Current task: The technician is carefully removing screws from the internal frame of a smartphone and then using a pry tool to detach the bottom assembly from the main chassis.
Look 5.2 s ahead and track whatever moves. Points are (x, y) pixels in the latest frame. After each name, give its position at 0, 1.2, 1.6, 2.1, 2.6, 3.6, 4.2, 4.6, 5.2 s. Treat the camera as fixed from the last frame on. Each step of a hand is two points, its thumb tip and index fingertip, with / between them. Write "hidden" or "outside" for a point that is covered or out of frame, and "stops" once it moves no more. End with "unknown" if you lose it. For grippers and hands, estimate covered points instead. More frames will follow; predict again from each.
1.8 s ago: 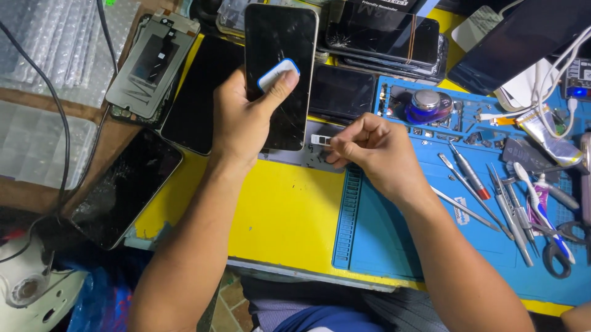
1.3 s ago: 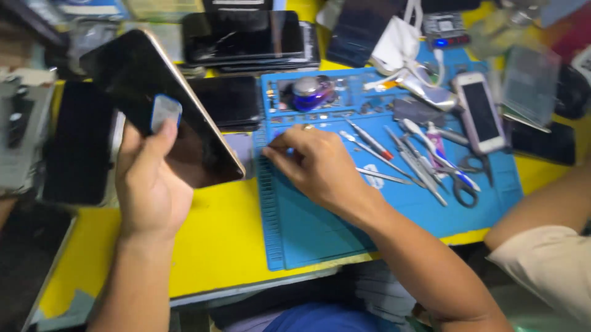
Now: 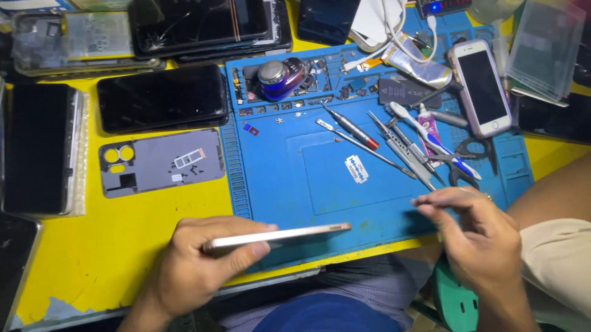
gold-framed smartphone: (277, 236) (280, 251) (277, 248) (279, 240) (282, 242) (289, 236) (284, 242) (286, 248) (287, 263)
metal pry tool: hidden (456, 265) (444, 285) (395, 287) (427, 262) (400, 252) (393, 283) (389, 263) (363, 290)
left hand: (265, 250)/(272, 235) (283, 265)/(283, 247) (281, 258)/(280, 243) (279, 248)/(279, 235) (283, 253)/(279, 236) (281, 246)/(277, 233) (285, 251)/(279, 240) (291, 257)/(282, 244) (299, 270)/(296, 252)
right hand: (424, 209)/(432, 206) (362, 258)/(374, 249) (349, 258)/(365, 252) (353, 261)/(353, 258) (335, 252)/(355, 243) (330, 247)/(343, 240) (312, 252)/(325, 251) (320, 255)/(333, 252) (296, 289)/(311, 285)

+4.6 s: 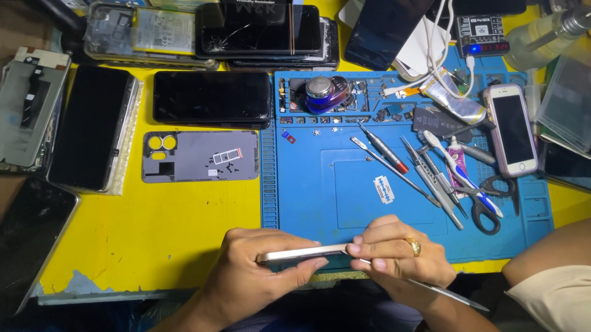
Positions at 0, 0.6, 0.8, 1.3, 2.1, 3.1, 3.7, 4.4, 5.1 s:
gold-framed smartphone: (321, 253) (323, 267) (322, 269) (321, 276) (368, 249) (366, 256) (383, 259) (401, 272) (405, 269)
metal pry tool: (416, 282) (391, 308) (385, 309) (407, 316) (467, 261) outside outside outside outside
left hand: (324, 262)/(317, 248) (330, 276)/(330, 257) (333, 277)/(332, 260) (348, 281)/(338, 265) (401, 269)/(394, 250) (406, 269)/(397, 255) (423, 277)/(412, 261) (435, 285)/(427, 272) (450, 284)/(423, 268)
right hand: (352, 264)/(371, 262) (332, 292)/(351, 290) (327, 296)/(346, 298) (330, 290)/(361, 291) (402, 231)/(413, 232) (426, 293)/(460, 285) (435, 281)/(473, 280) (428, 312)/(472, 315) (425, 290)/(465, 292)

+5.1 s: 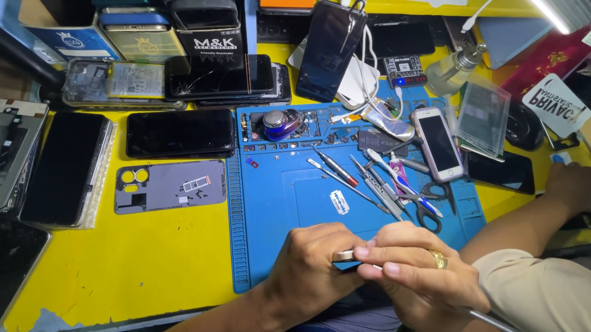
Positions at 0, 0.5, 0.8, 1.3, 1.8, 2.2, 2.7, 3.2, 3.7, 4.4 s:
gold-framed smartphone: (347, 257) (356, 259) (316, 255) (319, 250) (322, 248) (322, 248) (320, 246) (319, 245) (290, 253) (284, 259)
metal pry tool: (466, 310) (460, 302) (400, 273) (408, 263) (410, 260) (377, 291) (379, 290) (387, 278) (384, 277) (383, 281)
left hand: (382, 265)/(364, 258) (338, 263)/(342, 261) (293, 263)/(299, 264) (292, 260)/(296, 265) (292, 259)/(299, 265) (297, 258)/(300, 263) (296, 253)/(300, 260) (296, 254)/(299, 261) (262, 265)/(267, 253) (289, 270)/(286, 253)
right hand: (364, 273)/(386, 265) (407, 282)/(416, 274) (356, 264)/(370, 264) (357, 261)/(369, 253) (355, 260)/(363, 247) (340, 269)/(349, 260) (336, 263)/(347, 257) (329, 256)/(340, 249) (336, 262)/(343, 254) (334, 278)/(346, 270)

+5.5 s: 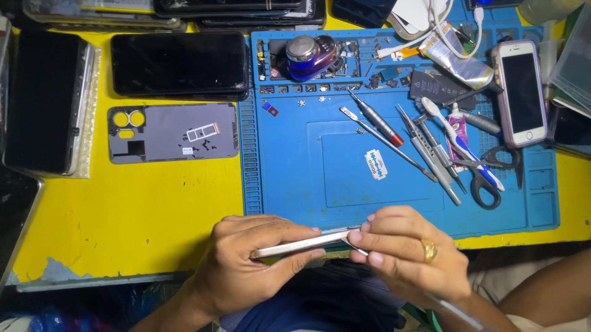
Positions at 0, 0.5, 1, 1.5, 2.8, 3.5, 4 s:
gold-framed smartphone: (309, 243) (313, 248) (305, 260) (320, 249) (368, 286) (375, 188) (372, 201)
metal pry tool: (428, 294) (416, 307) outside (345, 329) (425, 113) stops
left hand: (323, 254)/(315, 236) (326, 258)/(320, 239) (326, 259)/(323, 243) (317, 258)/(320, 229) outside (360, 269)/(354, 249) (343, 267)/(340, 254)
right hand: (353, 257)/(366, 252) (346, 274)/(361, 269) (320, 290)/(333, 287) (313, 294)/(314, 290) (390, 196)/(378, 253) (422, 217)/(341, 184) (417, 240)/(356, 189)

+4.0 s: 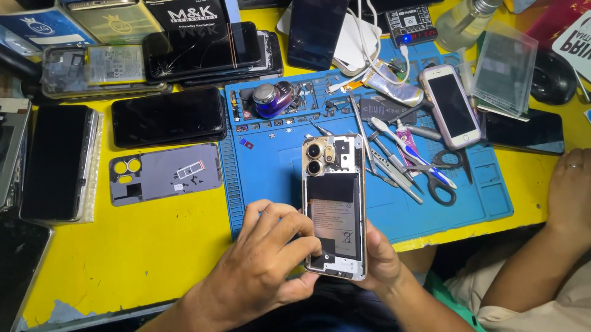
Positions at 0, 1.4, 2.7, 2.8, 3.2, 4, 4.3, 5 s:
gold-framed smartphone: (334, 207) (332, 213) (339, 215) (341, 216) (337, 215) (333, 220) (338, 216) (322, 206)
left hand: (317, 266)/(311, 253) (321, 279)/(327, 261) (330, 287)/(330, 258) (324, 279)/(330, 250) (313, 270)/(309, 258) (322, 280)/(314, 252) (322, 279)/(321, 253) (332, 235)/(318, 142)
right hand: (374, 234)/(325, 201) (356, 250)/(322, 200) (354, 250)/(321, 200) (358, 253)/(323, 200) (357, 252)/(316, 199) (360, 253)/(320, 203) (360, 254)/(322, 203) (319, 262)/(332, 194)

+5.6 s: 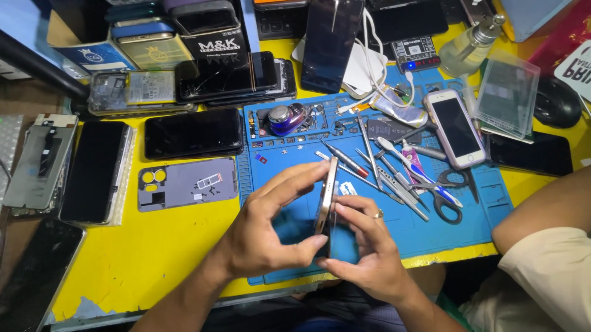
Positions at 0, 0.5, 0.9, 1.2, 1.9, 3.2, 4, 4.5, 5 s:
gold-framed smartphone: (327, 207) (312, 213) (303, 218) (300, 216) (295, 230) (300, 214) (343, 223) (343, 227) (338, 224)
left hand: (319, 241)/(326, 170) (293, 233)/(300, 206) (279, 238)/(285, 210) (276, 231)/(278, 210) (270, 245)/(299, 199) (301, 245)/(301, 165) (311, 209)/(313, 152) (318, 212)/(320, 162) (304, 203)/(317, 158)
right hand: (321, 265)/(338, 210) (308, 259)/(326, 217) (302, 257)/(318, 218) (298, 251)/(312, 219) (296, 261)/(303, 233) (305, 260)/(315, 215) (345, 281)/(345, 231) (342, 287)/(352, 221) (340, 283)/(352, 223)

